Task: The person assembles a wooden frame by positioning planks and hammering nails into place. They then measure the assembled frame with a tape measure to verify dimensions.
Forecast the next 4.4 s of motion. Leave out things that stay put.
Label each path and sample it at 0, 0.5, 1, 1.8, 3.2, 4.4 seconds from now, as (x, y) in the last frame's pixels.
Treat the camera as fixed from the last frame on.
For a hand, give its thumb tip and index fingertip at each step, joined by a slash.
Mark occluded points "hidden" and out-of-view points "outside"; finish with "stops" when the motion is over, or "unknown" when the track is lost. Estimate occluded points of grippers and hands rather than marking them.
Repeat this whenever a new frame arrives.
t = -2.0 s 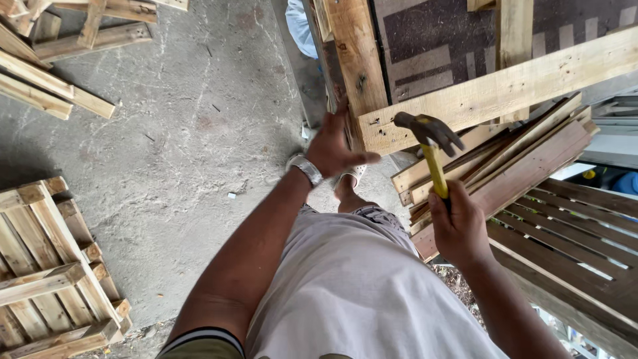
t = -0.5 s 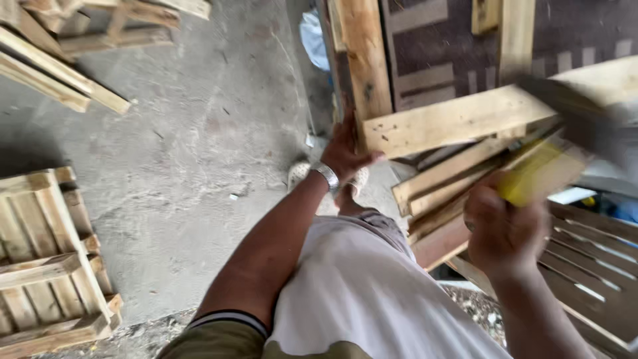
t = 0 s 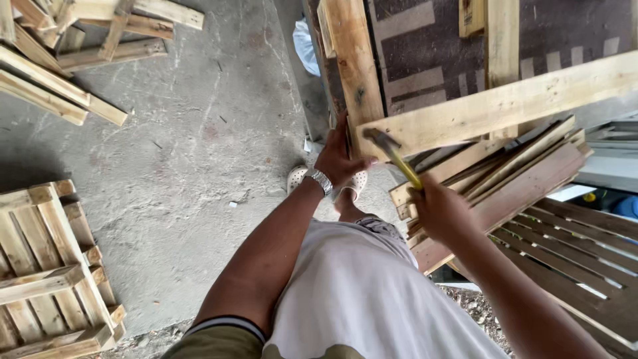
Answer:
claw hammer with yellow and black handle: (401, 164) (417, 174) (459, 204) (510, 213) (569, 157) outside
left hand: (376, 164)/(349, 107) (372, 159)/(344, 105) (293, 191)/(298, 185) (603, 90)/(597, 85) (637, 40)/outside (624, 63)/(627, 62)
right hand: (416, 198)/(424, 203) (415, 184)/(417, 174) (466, 229)/(462, 230) (510, 231)/(499, 239) (563, 164)/(557, 174) outside

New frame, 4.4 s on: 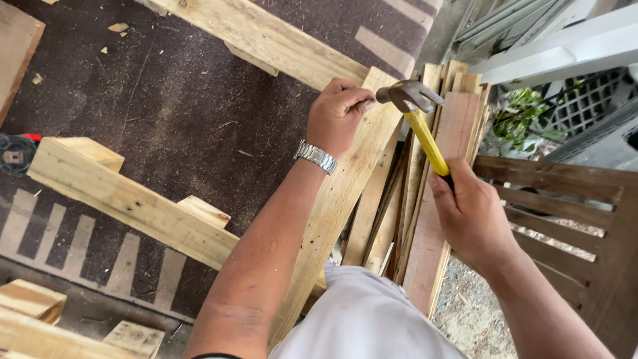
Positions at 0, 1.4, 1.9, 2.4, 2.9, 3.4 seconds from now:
claw hammer with yellow and black handle: (425, 138) (633, 162) (514, 178) (458, 176) (457, 168) (435, 119)
left hand: (369, 100)/(371, 98) (364, 163)/(324, 145) (310, 147)/(307, 134) (321, 110)/(321, 98) (386, 75)/(382, 73) (387, 83)/(385, 78)
right hand: (442, 179)/(448, 189) (572, 161)/(538, 166) (436, 173)/(435, 176) (450, 205)/(451, 218) (452, 204)/(450, 211) (442, 159)/(446, 164)

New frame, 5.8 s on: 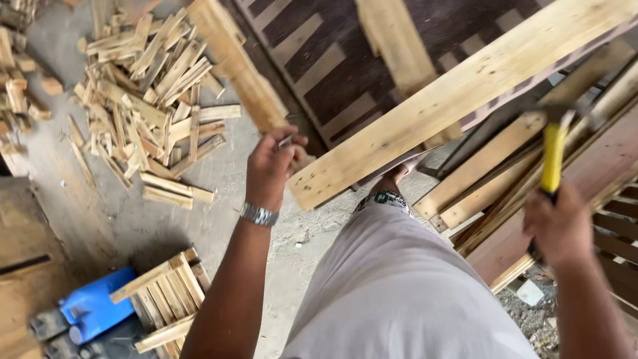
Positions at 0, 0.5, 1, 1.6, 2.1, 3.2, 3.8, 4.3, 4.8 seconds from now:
claw hammer with yellow and black handle: (552, 160) (399, 226) (357, 268) (339, 268) (349, 275) (404, 339) (336, 229) (407, 251) (465, 99)
left hand: (290, 148)/(294, 134) (300, 190)/(302, 186) (297, 202)/(300, 198) (294, 179)/(290, 165) (298, 176)/(270, 148) (295, 177)/(284, 150) (292, 171)/(280, 146) (271, 189)/(275, 180) (241, 174)/(239, 160)
right hand: (529, 199)/(528, 202) (404, 265)/(412, 262) (329, 283)/(335, 282) (318, 284)/(322, 289) (324, 294)/(330, 293) (319, 277)/(327, 277) (333, 261)/(345, 263) (412, 278)/(422, 268) (488, 143)/(490, 119)

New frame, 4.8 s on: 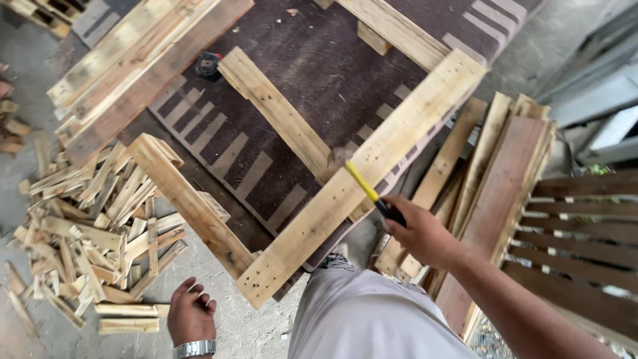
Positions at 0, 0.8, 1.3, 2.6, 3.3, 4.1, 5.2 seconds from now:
claw hammer with yellow and black handle: (365, 186) (334, 102) stops
black and red tape measure with yellow blade: (208, 66) (207, 57) (177, 76) (207, 100) (347, 229) (307, 270) (316, 229)
left hand: (197, 292)/(193, 278) (220, 60)/(190, 63) (188, 76)/(181, 90) (197, 106)/(218, 102) (355, 216)/(351, 222) (319, 249)/(314, 261) (326, 216)/(324, 223)
right hand: (386, 222)/(384, 201) (350, 162)/(347, 143) (313, 168)/(316, 120) (300, 155)/(300, 112) (357, 213)/(358, 210) (507, 108)/(501, 101) (363, 254)/(351, 244)

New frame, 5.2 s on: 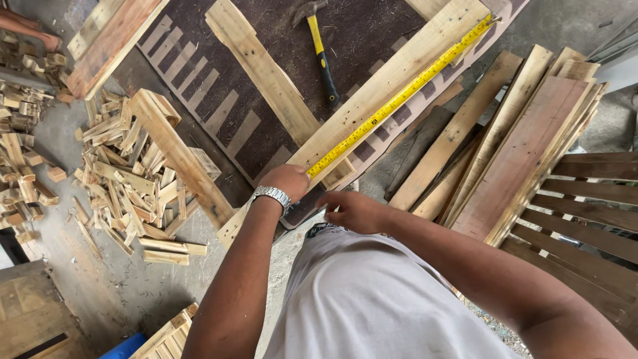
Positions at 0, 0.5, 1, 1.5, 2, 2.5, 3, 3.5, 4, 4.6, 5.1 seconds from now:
black and red tape measure with yellow blade: (292, 189) (221, 258) (219, 260) (222, 261) (224, 281) (208, 279) (206, 276) (213, 272) (216, 274) (222, 280) (222, 280)
left hand: (303, 178)/(303, 184) (236, 244)/(237, 243) (226, 253)/(229, 252) (224, 255)/(233, 253) (237, 265)/(240, 270) (226, 259)/(233, 267) (221, 255)/(228, 262) (222, 252)/(227, 258) (229, 250)/(228, 262) (234, 254)/(234, 266) (233, 258)/(232, 266)
right hand: (329, 217)/(321, 207) (405, 220)/(402, 211) (423, 237)/(426, 227) (274, 277)/(271, 273) (221, 286)/(216, 286) (219, 253)/(210, 259) (222, 248)/(214, 255) (278, 277)/(278, 276) (394, 181)/(392, 185) (402, 144)/(400, 145) (388, 140)/(392, 138)

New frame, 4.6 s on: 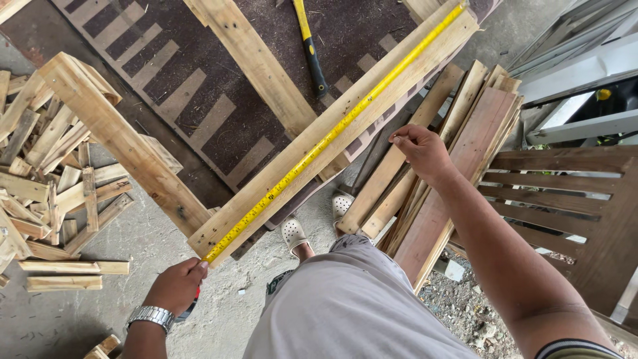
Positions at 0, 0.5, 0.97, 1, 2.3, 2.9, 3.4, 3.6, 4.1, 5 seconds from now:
black and red tape measure with yellow blade: (189, 297) (190, 297) (188, 283) (188, 282) (184, 272) (184, 271) (184, 270) (184, 271) (184, 271) (179, 274)
small steel nail: (395, 139) (395, 130) (374, 124) (375, 124) (359, 124) (357, 125) (356, 124) (356, 124) (357, 124) hidden
left hand: (204, 264)/(202, 279) (203, 269)/(201, 278) (202, 266)/(201, 276) (202, 266)/(202, 276) (195, 258)/(192, 266) (195, 257)/(193, 264) (195, 256)/(193, 261) (195, 257)/(194, 262) (194, 257)/(193, 262) (191, 257)/(188, 269)
right hand: (396, 138)/(392, 139) (390, 133)/(394, 131) (375, 127)/(373, 121) (375, 126)/(373, 121) (357, 128)/(359, 124) (357, 127)/(360, 125) (357, 126)/(359, 126) (357, 126)/(359, 126) (358, 126)/(361, 125) (338, 185)/(358, 155)

